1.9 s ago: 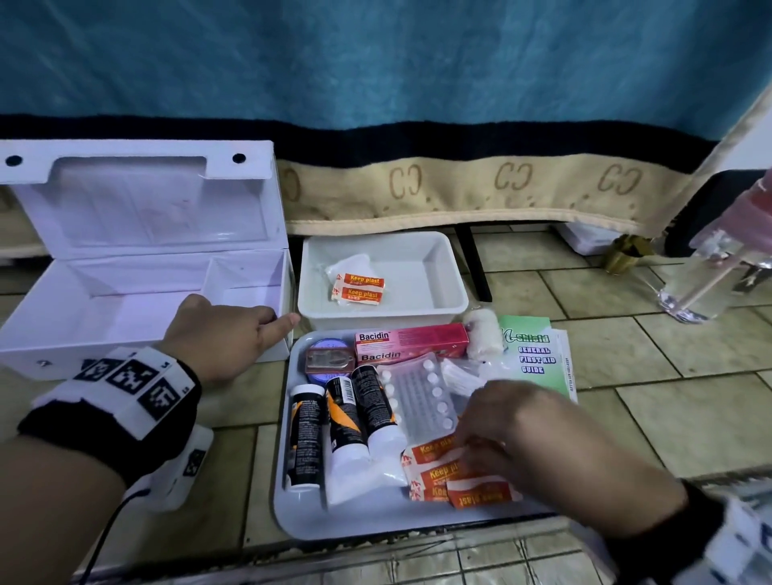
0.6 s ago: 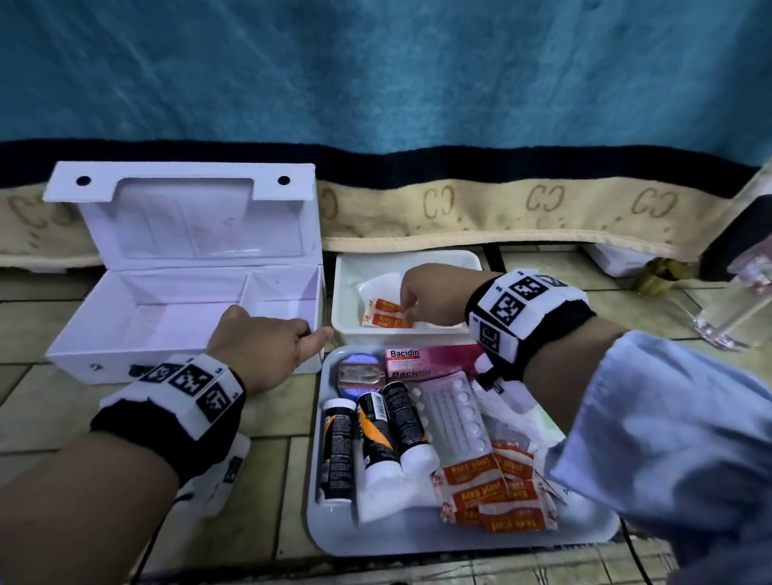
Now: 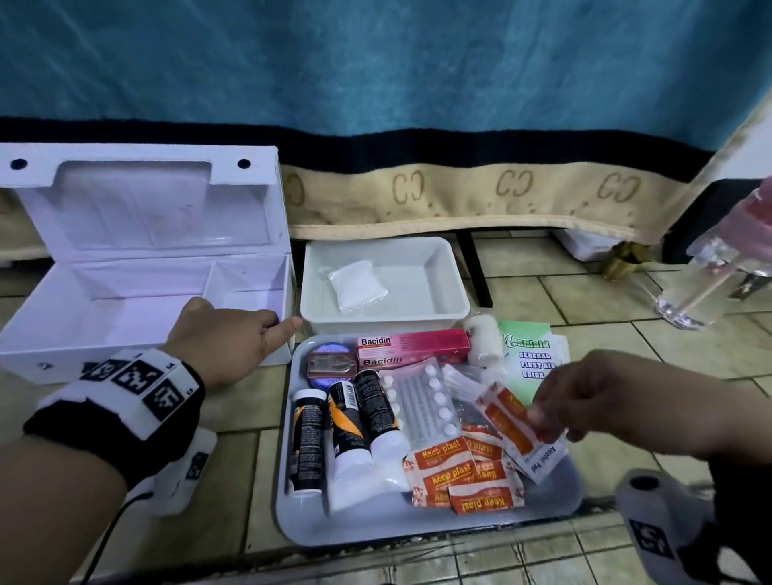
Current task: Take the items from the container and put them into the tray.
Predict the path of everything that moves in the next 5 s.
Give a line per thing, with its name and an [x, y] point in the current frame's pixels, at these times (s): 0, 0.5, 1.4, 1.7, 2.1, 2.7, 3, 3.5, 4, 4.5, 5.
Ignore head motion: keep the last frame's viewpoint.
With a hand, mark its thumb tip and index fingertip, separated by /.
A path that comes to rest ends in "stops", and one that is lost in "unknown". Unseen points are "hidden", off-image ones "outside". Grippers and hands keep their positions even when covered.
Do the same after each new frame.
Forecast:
orange adhesive plaster strips: [511, 419] [483, 450] stops
thin white gauze roll: hidden hidden [336, 266] [447, 300] [459, 365] [458, 391] stops
white gauze pad in clear packet: [357, 286] [357, 286] [357, 286] [357, 286] [357, 286] [346, 283] [345, 284] [403, 230] [562, 323] [534, 360] [536, 362]
left hand: [280, 321]/[300, 310] [279, 323]/[300, 311] [294, 319]/[264, 341] [294, 318]/[283, 331] [286, 319]/[294, 319] [265, 325]/[303, 301] [286, 322]/[281, 330] [288, 318]/[287, 325] [264, 325]/[300, 305] [276, 323]/[299, 313] [286, 321]/[286, 327]
right hand: [534, 424]/[537, 439] [463, 373]/[485, 388] [353, 288]/[367, 293] [464, 326]/[466, 314] [475, 374]/[464, 348] [359, 293]/[355, 286] [346, 307]/[357, 306] [410, 260]/[420, 276] [575, 325]/[575, 343] [522, 365]/[530, 361] [431, 329]/[428, 311]

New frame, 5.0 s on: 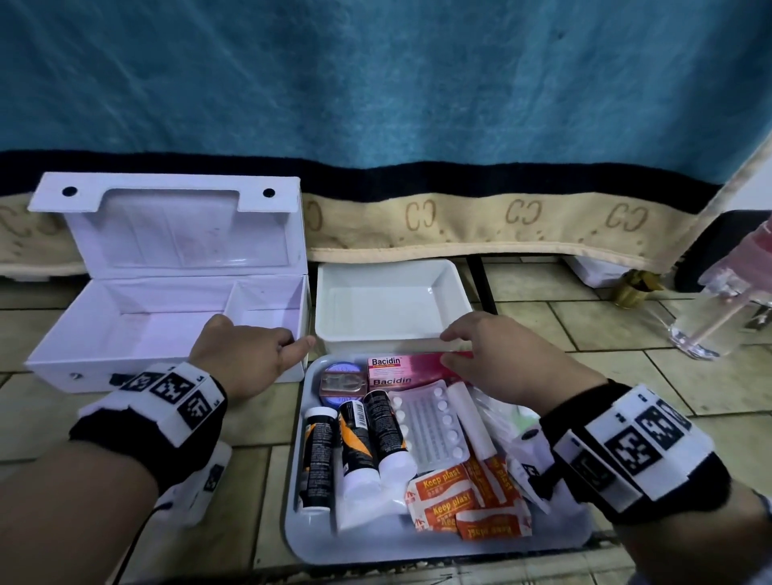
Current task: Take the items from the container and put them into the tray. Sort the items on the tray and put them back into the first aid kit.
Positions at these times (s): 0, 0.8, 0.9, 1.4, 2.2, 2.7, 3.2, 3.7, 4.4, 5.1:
black and orange tube with white cap: [356, 445] [356, 449] [356, 449] [357, 441] [2, 311] [27, 331] [49, 343] [11, 334] stops
black and orange tube with white cap: [386, 435] [387, 438] [387, 436] [420, 422] [177, 335] [130, 311] [137, 338] [120, 344] [117, 344] hidden
left hand: [302, 339]/[301, 345] [377, 523]/[374, 434] [370, 511]/[378, 447] [384, 489]/[385, 466] [23, 325]/outside [81, 337]/[74, 327] [92, 332]/[96, 336] [51, 440]/[41, 410] [28, 439]/[71, 407] [157, 356]/[168, 341]
right hand: [441, 352]/[438, 334] [373, 472]/[353, 446] [381, 463]/[359, 456] [410, 448]/[422, 428] [129, 359]/[208, 348] [141, 307]/[130, 296] [154, 329]/[138, 319] [162, 328]/[141, 316] [163, 335]/[153, 320] [271, 309]/[257, 294]

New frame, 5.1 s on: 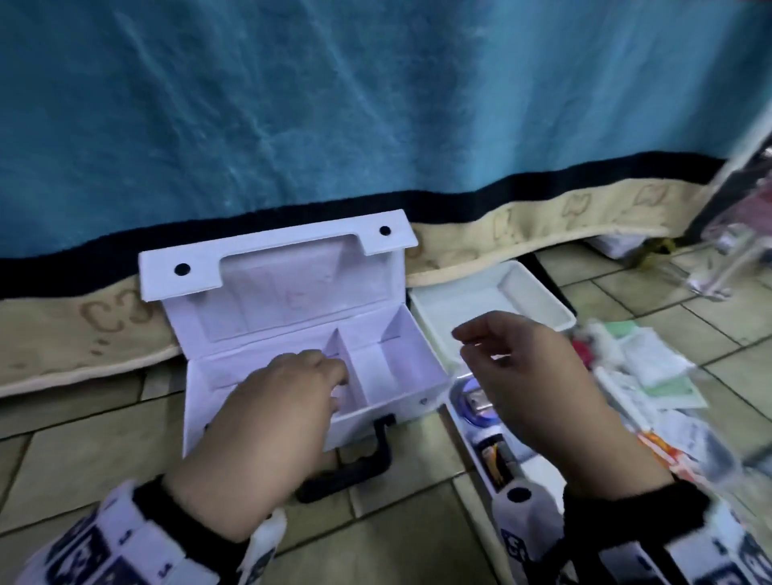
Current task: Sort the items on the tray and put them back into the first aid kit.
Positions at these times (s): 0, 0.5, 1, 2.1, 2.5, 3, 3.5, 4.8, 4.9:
black and orange tube with white cap: [498, 462] [504, 459] [501, 453] [295, 378] [257, 420] [238, 425] [238, 423] hidden hidden
pink Bacidin box: [580, 352] [580, 352] [554, 361] [234, 358] [270, 368] [272, 380] [265, 386] hidden hidden
left hand: [328, 425]/[335, 405] [520, 349]/[514, 349] [523, 368]/[517, 360] [205, 375]/[200, 353] [233, 380]/[236, 355] [231, 378]/[250, 364] [226, 380]/[270, 365] [372, 323]/[398, 315] [427, 324]/[452, 320]
right hand: [463, 346]/[443, 334] [505, 457]/[516, 452] [510, 459]/[512, 441] [293, 402]/[283, 367] [278, 421]/[240, 391] [240, 420]/[235, 396] [249, 406]/[253, 393] [403, 371]/[400, 356] [482, 373]/[480, 355]

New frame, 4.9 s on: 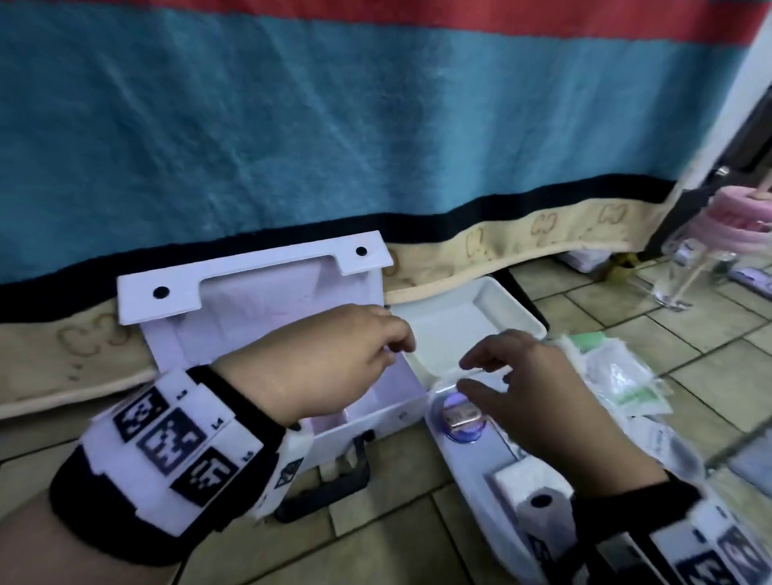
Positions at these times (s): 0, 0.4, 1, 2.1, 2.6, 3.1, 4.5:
white blister pack of round pills: [548, 418] [548, 418] [536, 428] [569, 410] [584, 391] [539, 334] [221, 382]
silver blister pack of oblong pills: [512, 433] [512, 433] hidden hidden hidden [455, 325] [123, 383]
left hand: [400, 339]/[426, 335] [488, 388]/[490, 387] [512, 423]/[505, 395] [520, 429]/[507, 383] [513, 401]/[513, 366] [440, 322]/[438, 312] [112, 378]/[93, 386]
right hand: [456, 385]/[453, 368] [572, 454]/[574, 420] [565, 441]/[563, 427] [605, 424]/[613, 423] [610, 411]/[625, 411] [556, 355]/[563, 335] [213, 361]/[198, 340]

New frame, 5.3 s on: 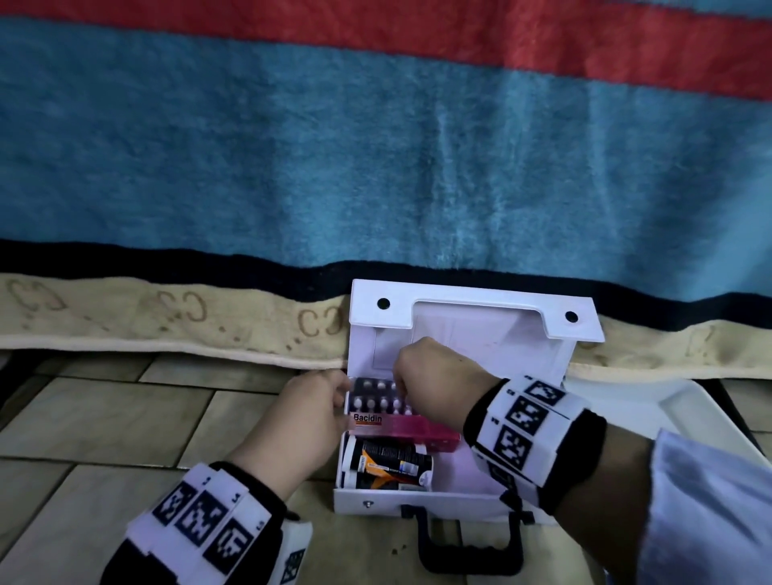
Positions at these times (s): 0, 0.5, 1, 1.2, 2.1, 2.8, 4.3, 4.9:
silver blister pack of oblong pills: [375, 397] [394, 398] stops
blue tape roll: hidden hidden hidden hidden [654, 555] [634, 471] [455, 473] [455, 473]
small shiny metallic case: hidden hidden hidden hidden [671, 554] [557, 476] [407, 431] [444, 441]
left hand: [353, 413]/[357, 382] [348, 414]/[386, 390] [356, 407]/[380, 385] [380, 398]/[392, 378] [658, 556]/[647, 529] [577, 501]/[555, 496] [430, 447]/[406, 443] [459, 469]/[447, 447]
right hand: [426, 377]/[415, 395] [434, 391]/[428, 387] [441, 397]/[419, 393] [476, 383]/[453, 363] outside/[660, 529] [650, 526]/[654, 484] [499, 457]/[458, 439] [462, 461]/[443, 419]

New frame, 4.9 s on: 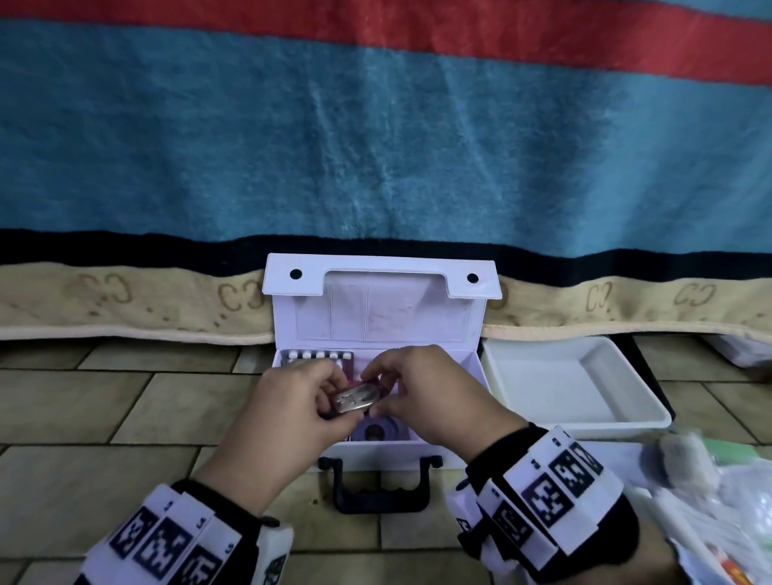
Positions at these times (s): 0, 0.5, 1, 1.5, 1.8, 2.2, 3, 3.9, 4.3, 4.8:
small shiny metallic case: [356, 397] [373, 426] [376, 430] [376, 430] hidden hidden hidden hidden hidden hidden
thick white bandage roll: [688, 462] [688, 462] [688, 462] [688, 462] [688, 462] [688, 462] [722, 428] [445, 422] [440, 427] [466, 432]
left hand: [362, 417]/[350, 397] [340, 424]/[348, 423] [334, 423]/[350, 417] [371, 419]/[375, 415] [475, 445]/[479, 430] [452, 438]/[474, 449] [461, 437]/[477, 439] [401, 446]/[412, 448] [406, 441]/[419, 443] [411, 448]/[417, 443]
right hand: [368, 411]/[354, 377] [376, 424]/[374, 413] [378, 415]/[363, 379] [455, 361]/[445, 356] [652, 407]/[645, 396] outside/[765, 499] [697, 466]/[683, 441] [453, 423]/[429, 398] [448, 427]/[422, 413] [567, 422]/[545, 399]

